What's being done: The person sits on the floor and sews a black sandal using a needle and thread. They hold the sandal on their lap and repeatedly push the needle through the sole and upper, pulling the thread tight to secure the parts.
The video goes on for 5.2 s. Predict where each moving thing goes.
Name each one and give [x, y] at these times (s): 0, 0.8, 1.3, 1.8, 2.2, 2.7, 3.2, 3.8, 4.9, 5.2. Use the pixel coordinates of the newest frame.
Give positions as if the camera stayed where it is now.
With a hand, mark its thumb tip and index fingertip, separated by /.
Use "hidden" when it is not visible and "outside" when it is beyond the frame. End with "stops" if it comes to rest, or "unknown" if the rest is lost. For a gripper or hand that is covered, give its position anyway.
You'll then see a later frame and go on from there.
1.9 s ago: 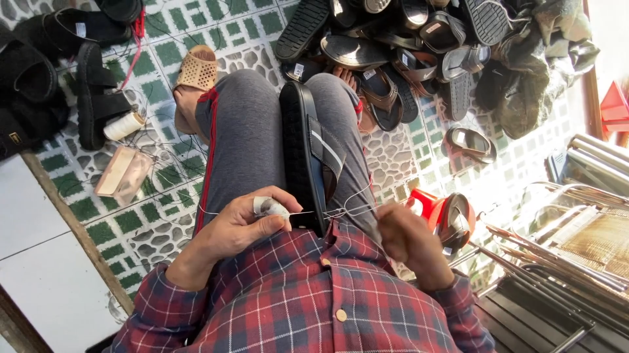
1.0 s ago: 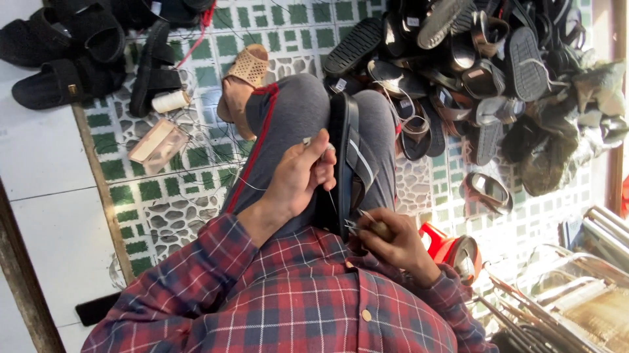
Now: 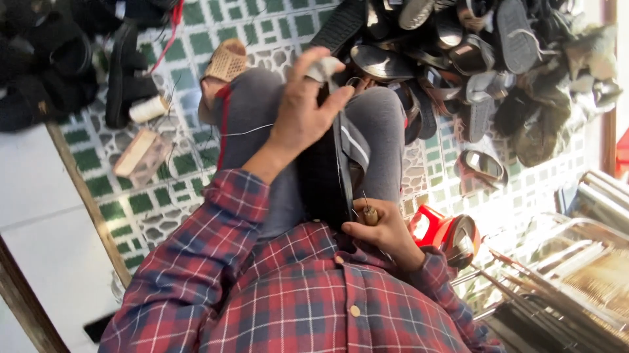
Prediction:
black sandal with white-striped strap: [334, 157] [346, 157] [341, 158] [344, 162] [340, 169] [347, 175] [354, 182] [357, 178] [359, 184] [360, 185]
wooden-handled sewing awl: [370, 213] [394, 198] [406, 189] [368, 226] [353, 218] [384, 233] [397, 227] hidden [366, 239] [358, 244]
white sewing thread: [250, 130] [267, 126] [278, 124] [447, 233] [425, 230] [381, 255] [392, 264] [454, 206] stops
left hand: [351, 90]/[343, 72] [360, 90]/[343, 57] [344, 89]/[327, 62] [352, 80]/[350, 75] [374, 97]/[367, 96] [264, 95]/[276, 119] [351, 252]/[345, 185] [343, 228]/[345, 207] [338, 212]/[343, 197] [339, 213]/[344, 198]
right hand: [341, 226]/[358, 226] [377, 208]/[371, 191] [389, 194]/[385, 179] [345, 228]/[339, 212] [332, 218]/[326, 213] [351, 239]/[349, 239] [372, 238]/[365, 244] [419, 204]/[432, 176] [379, 251]/[367, 239] [372, 254]/[359, 246]

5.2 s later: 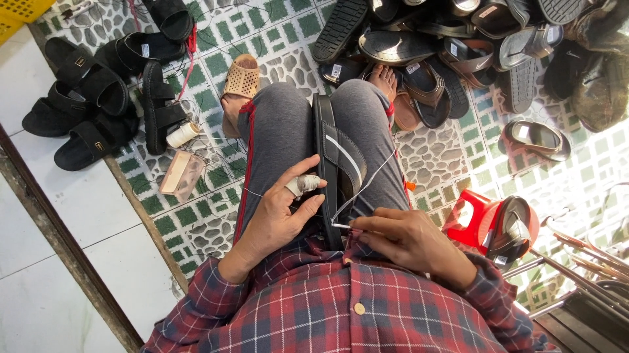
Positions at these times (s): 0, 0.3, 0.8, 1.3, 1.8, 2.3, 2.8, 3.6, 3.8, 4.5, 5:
wooden-handled sewing awl: [348, 227] [356, 226] [355, 226] [354, 225] [354, 225] [375, 227] [366, 226] [351, 225] [344, 228] hidden hidden
white sewing thread: [362, 190] [359, 192] [366, 209] [382, 229] [343, 206] [350, 193] [355, 189] [355, 189] [355, 189] [375, 220] [370, 217]
left hand: [322, 197]/[326, 182] [320, 198]/[324, 183] [315, 206]/[321, 191] [305, 213]/[297, 230] [319, 239]/[312, 187] [338, 240]/[325, 176] [326, 200]/[320, 182] [321, 199]/[319, 177] [320, 199]/[319, 177] [315, 218]/[311, 214] [293, 213]/[273, 221]
right hand: [363, 236]/[349, 229] [373, 237]/[358, 229] [496, 203]/[488, 218] outside [356, 226]/[354, 215] [354, 242]/[344, 239] [418, 213]/[408, 180] [370, 238]/[352, 223] [362, 239]/[344, 228] [602, 181]/[604, 180] [454, 214]/[442, 197]

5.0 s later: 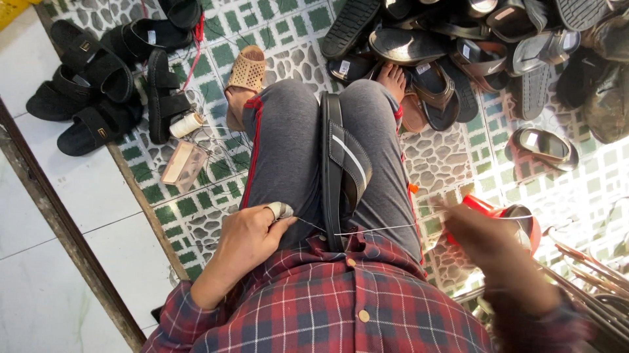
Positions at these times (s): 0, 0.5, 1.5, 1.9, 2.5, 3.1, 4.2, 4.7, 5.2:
wooden-handled sewing awl: hidden [342, 233] hidden hidden hidden [380, 237] [361, 236] [369, 233] [378, 230]
white sewing thread: [374, 229] [335, 234] [252, 217] [317, 236] [324, 225] [355, 230] [323, 207] [366, 218] [353, 225]
left hand: [295, 220]/[275, 227] [336, 256]/[316, 176] [347, 254]/[327, 179] [305, 250]/[296, 251] [324, 236]/[323, 223] [310, 202]/[291, 220] [296, 199]/[280, 205] [309, 223]/[290, 204] [271, 236]/[290, 248]
right hand: [459, 229]/[448, 212] [360, 242]/[337, 218] [356, 236]/[344, 221] [358, 233]/[346, 219] [360, 234]/[340, 223] [400, 255]/[383, 240] [374, 246]/[361, 235] [461, 234]/[445, 225] unknown

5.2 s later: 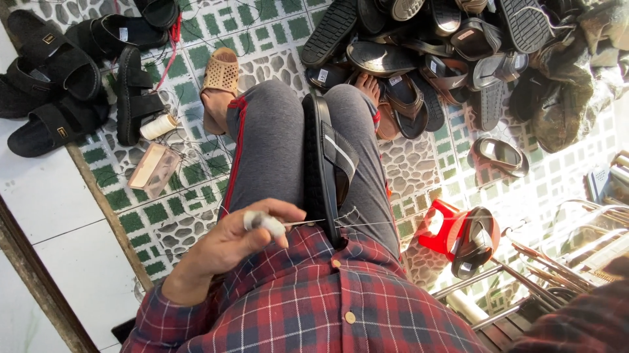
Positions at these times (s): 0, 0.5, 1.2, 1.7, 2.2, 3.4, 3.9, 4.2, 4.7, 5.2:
wooden-handled sewing awl: [368, 228] [376, 225] [384, 222] [387, 221] [385, 229] [388, 225] [378, 231] [365, 230] [355, 195] [347, 225]
white sewing thread: [349, 222] [303, 207] [322, 212] [348, 222] [350, 232] [350, 223] [344, 235] [338, 238] [346, 228] [371, 207]
left hand: [270, 234]/[288, 246] [231, 123]/[254, 154] [280, 194]/[283, 183] [327, 223]/[305, 230] [326, 228]/[327, 235] [331, 234]/[338, 228] [326, 238]/[324, 243] [316, 223]/[313, 228] [299, 225]/[299, 227] [339, 248]/[328, 190]

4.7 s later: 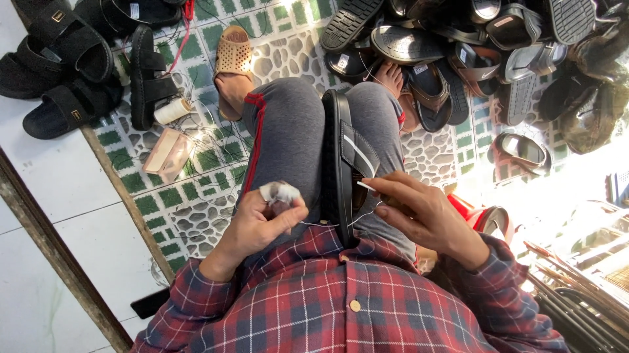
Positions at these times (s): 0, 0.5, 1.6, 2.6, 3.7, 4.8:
black sandal with white-striped strap: [345, 167] [349, 160] [347, 162] [358, 192] [358, 192] [356, 175]
wooden-handled sewing awl: [368, 186] [357, 216] hidden [383, 234] hidden [361, 223]
white sewing thread: [356, 220] [384, 198] [384, 198] [330, 200] [332, 247] [334, 211]
left hand: [307, 214]/[306, 216] [347, 239]/[339, 178] [355, 243]/[342, 178] [305, 210]/[314, 200] [331, 250]/[339, 250] [324, 213]/[310, 226]
right hand: [377, 213]/[366, 188] [376, 233]/[357, 212] [367, 230]/[348, 216] [347, 194]/[348, 191] [335, 216]/[330, 216] [369, 229]/[363, 218]

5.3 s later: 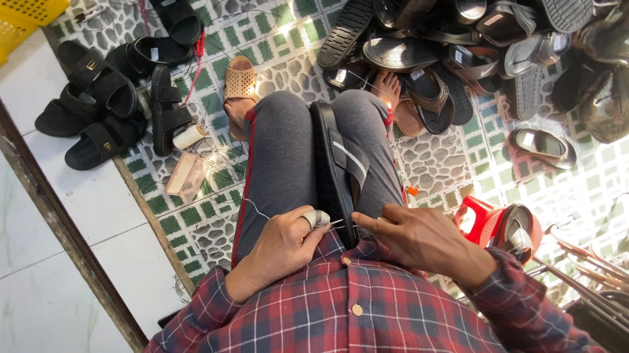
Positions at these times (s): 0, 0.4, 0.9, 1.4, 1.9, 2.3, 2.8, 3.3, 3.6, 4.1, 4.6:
wooden-handled sewing awl: [344, 225] [372, 225] [368, 225] [362, 220] [361, 223] [364, 226] [362, 221] [369, 227] [374, 230] [381, 236] [383, 225]
white sewing thread: [335, 222] [369, 219] [363, 220] [353, 221] [352, 226] [353, 227] [352, 223] [365, 217] [371, 222] [350, 235] [369, 200]
left hand: [330, 226]/[314, 235] [332, 222]/[319, 230] [329, 226]/[312, 237] [327, 224]/[320, 230] [328, 222]/[318, 228] [328, 221]/[318, 227] [329, 219]/[320, 225] [329, 220]/[324, 216] [331, 219]/[322, 222] [320, 238]/[305, 248] [331, 232]/[332, 240]
right hand: [383, 230]/[355, 217] [406, 241]/[381, 224] [392, 240]/[377, 227] [382, 230]/[367, 220] [386, 230]/[369, 223] [388, 236]/[370, 225] [379, 237]/[367, 222] [551, 197]/[557, 191] [550, 191]/[551, 175] [361, 249]/[358, 243] [358, 240]/[357, 234]

